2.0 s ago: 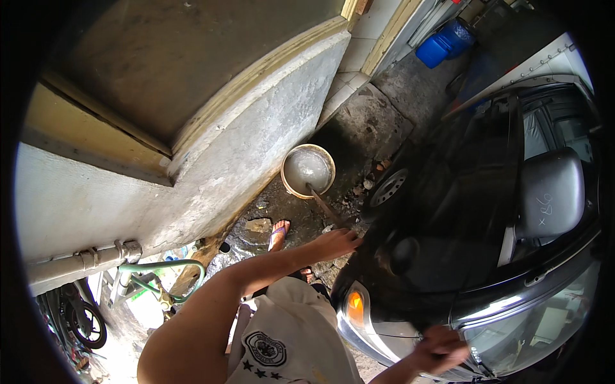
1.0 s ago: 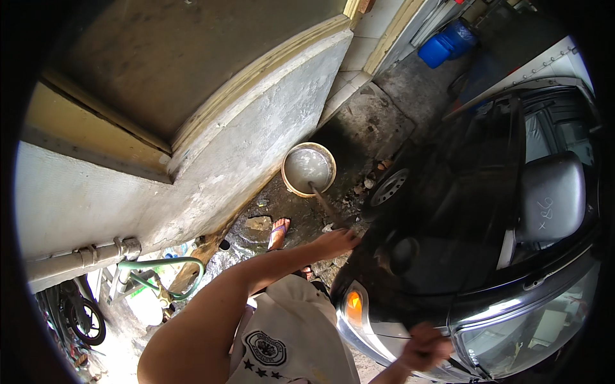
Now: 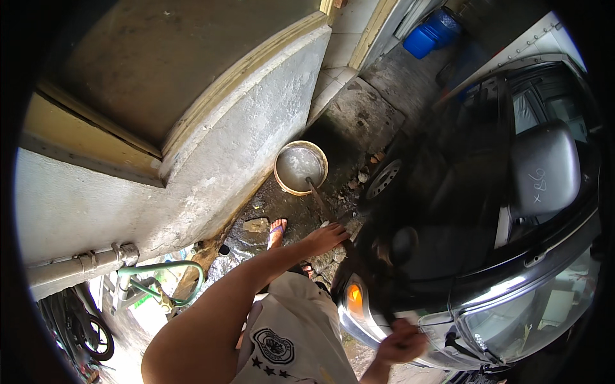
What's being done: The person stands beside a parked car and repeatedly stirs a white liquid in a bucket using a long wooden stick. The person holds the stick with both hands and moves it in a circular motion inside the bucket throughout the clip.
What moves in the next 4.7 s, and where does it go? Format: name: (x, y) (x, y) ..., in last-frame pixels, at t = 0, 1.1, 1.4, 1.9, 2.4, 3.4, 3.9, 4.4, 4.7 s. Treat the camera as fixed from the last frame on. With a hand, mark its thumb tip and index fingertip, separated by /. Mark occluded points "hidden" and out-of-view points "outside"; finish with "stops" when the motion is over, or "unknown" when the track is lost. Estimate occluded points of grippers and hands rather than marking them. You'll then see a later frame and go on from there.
long wooden stick: (350, 252) (353, 249) (353, 206) (342, 163) (353, 173) (346, 167) (355, 171) (339, 183) (341, 168)
left hand: (341, 246)/(348, 234) (337, 245)/(341, 231) (335, 207)/(331, 193) (343, 175)/(342, 150) (345, 190)/(346, 175) (339, 182)/(334, 178) (355, 181)/(348, 181) (348, 195)/(341, 192) (345, 178)/(337, 175)
right hand: (420, 341)/(408, 343) (444, 331)/(427, 336) (465, 237)/(454, 243) (408, 161)/(400, 200) (456, 124)/(446, 155) (453, 134)/(439, 161) (437, 131)/(429, 164) (405, 196)/(409, 215) (436, 166)/(421, 196)

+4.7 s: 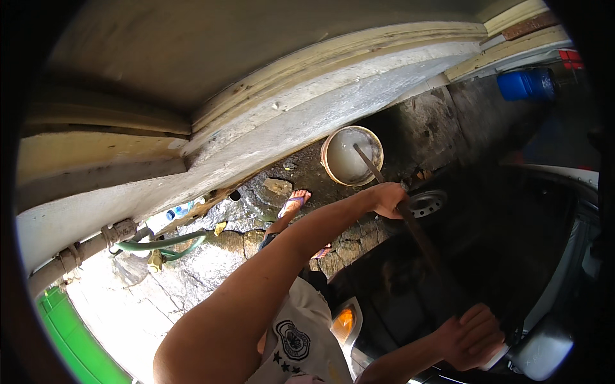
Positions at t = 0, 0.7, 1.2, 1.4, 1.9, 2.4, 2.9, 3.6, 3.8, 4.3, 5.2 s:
long wooden stick: (415, 228) (431, 222) (417, 226) (438, 237) (425, 218) (449, 232) (431, 228) (437, 224) (424, 214) (440, 227) (439, 232)
left hand: (402, 215)/(396, 207) (421, 211)/(409, 206) (398, 210)/(389, 205) (414, 220)/(405, 216) (395, 199)/(386, 193) (417, 212)/(409, 205) (399, 206)/(392, 201) (409, 202)/(403, 196) (395, 197)/(386, 191) (414, 211)/(406, 205) (413, 212)/(406, 205)
right hand: (502, 345)/(473, 351) (557, 312)/(525, 331) (540, 303)/(513, 321) (553, 302)/(534, 312) (531, 294)/(505, 297) (541, 289)/(520, 301) (529, 298)/(509, 302) (532, 310)/(507, 314) (527, 300)/(503, 306) (539, 293)/(519, 307) (530, 316)/(503, 322)

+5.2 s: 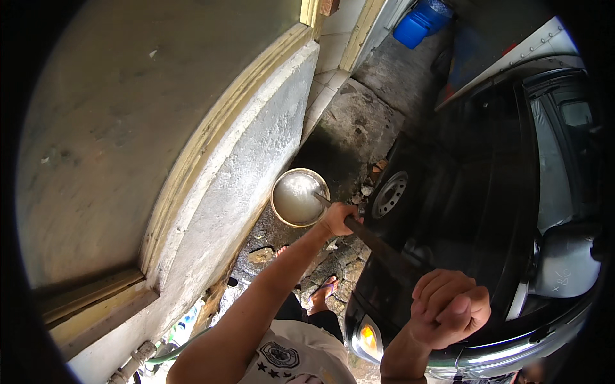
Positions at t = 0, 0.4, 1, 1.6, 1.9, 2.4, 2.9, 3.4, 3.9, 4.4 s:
long wooden stick: (369, 238) (346, 237) (371, 238) (378, 230) (358, 220) (377, 233) (335, 237) (364, 240) (355, 246) (372, 264)
left hand: (361, 222)/(351, 220) (334, 222)/(325, 223) (357, 219)/(347, 216) (361, 220)/(351, 221) (348, 209)/(339, 207) (361, 223)/(351, 224) (330, 221)/(322, 220) (356, 226)/(346, 225) (349, 223)/(341, 221) (355, 240)/(344, 239)
right hand: (466, 301)/(447, 310) (453, 280)/(438, 291) (457, 292)/(445, 295) (496, 237)/(479, 254) (483, 278)/(443, 281) (492, 235)/(472, 261) (424, 317)/(408, 326) (470, 283)/(449, 292) (451, 341)/(429, 342) (493, 297)/(472, 324)

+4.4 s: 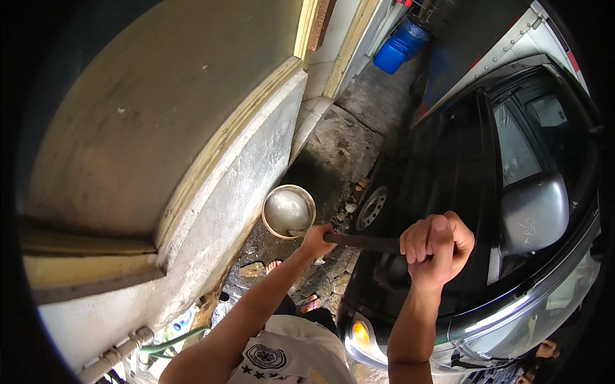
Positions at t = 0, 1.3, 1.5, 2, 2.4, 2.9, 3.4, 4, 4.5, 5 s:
long wooden stick: (354, 241) (345, 257) (338, 296) (362, 249) (340, 283) (386, 285) (347, 278) (389, 280) (341, 287) (380, 299)
left hand: (340, 236)/(330, 237) (327, 256)/(329, 245) (326, 285)/(332, 274) (343, 248)/(339, 235) (326, 276)/(331, 262) (361, 272)/(363, 258) (333, 272)/(335, 260) (366, 275)/(363, 262) (329, 279)/(331, 271) (361, 287)/(365, 275)
right hand: (441, 217)/(436, 249) (411, 274)/(400, 288) (392, 359)/(382, 360) (465, 231)/(454, 255) (406, 334)/(397, 336) (504, 334)/(483, 338) (423, 319)/(412, 326) (518, 303)/(498, 308) (426, 337)/(409, 344) (479, 360)/(465, 365)

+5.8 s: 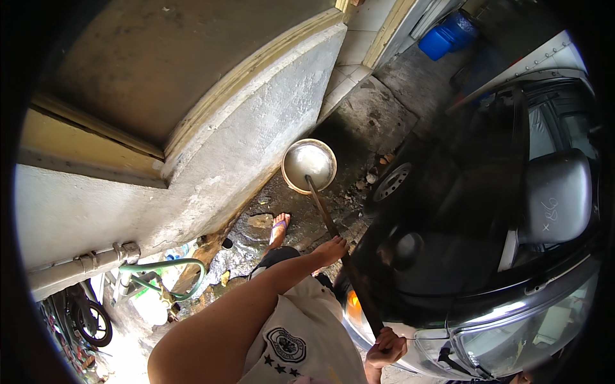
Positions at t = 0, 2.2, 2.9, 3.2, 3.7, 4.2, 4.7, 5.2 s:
long wooden stick: (348, 265) (392, 226) (342, 264) (389, 239) (354, 217) (384, 249) (345, 239) (390, 232)
left hand: (340, 253)/(345, 246) (371, 224)/(375, 210) (335, 250)/(344, 242) (370, 236)/(370, 221) (340, 220)/(343, 207) (368, 243)/(366, 230) (330, 234)/(334, 221) (372, 230)/(371, 217)
right hand: (403, 341)/(391, 344) (534, 271)/(505, 288) (387, 345)/(372, 349) (534, 296)/(505, 311) (452, 245)/(426, 262) (513, 307)/(490, 319) (426, 299)/(404, 308) (534, 274)/(508, 295)

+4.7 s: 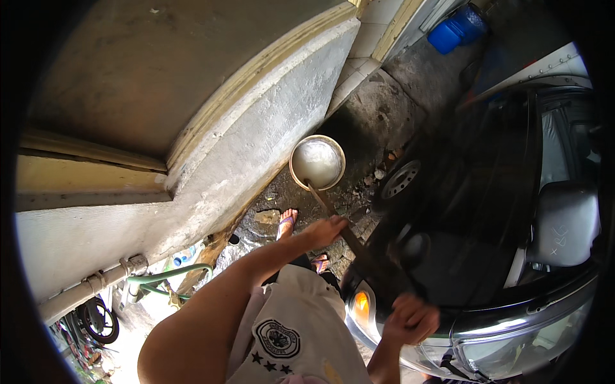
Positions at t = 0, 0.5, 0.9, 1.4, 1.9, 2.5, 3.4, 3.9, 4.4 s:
long wooden stick: (356, 247) (402, 244) (366, 225) (402, 254) (355, 227) (385, 227) (397, 250) (363, 261) (400, 232)
left hand: (339, 237)/(344, 223) (382, 236)/(382, 222) (340, 217)/(345, 201) (366, 233)/(373, 222) (332, 221)/(342, 211) (351, 216)/(358, 204) (357, 223)/(359, 212) (347, 247)/(353, 240) (367, 227)/(374, 211)
right hand: (435, 316)/(413, 323) (537, 300)/(511, 318) (437, 248)/(412, 272) (495, 304)/(465, 319) (377, 282)/(370, 288) (475, 283)/(449, 293) (485, 297)/(455, 311) (438, 333)/(418, 338) (534, 268)/(513, 265)

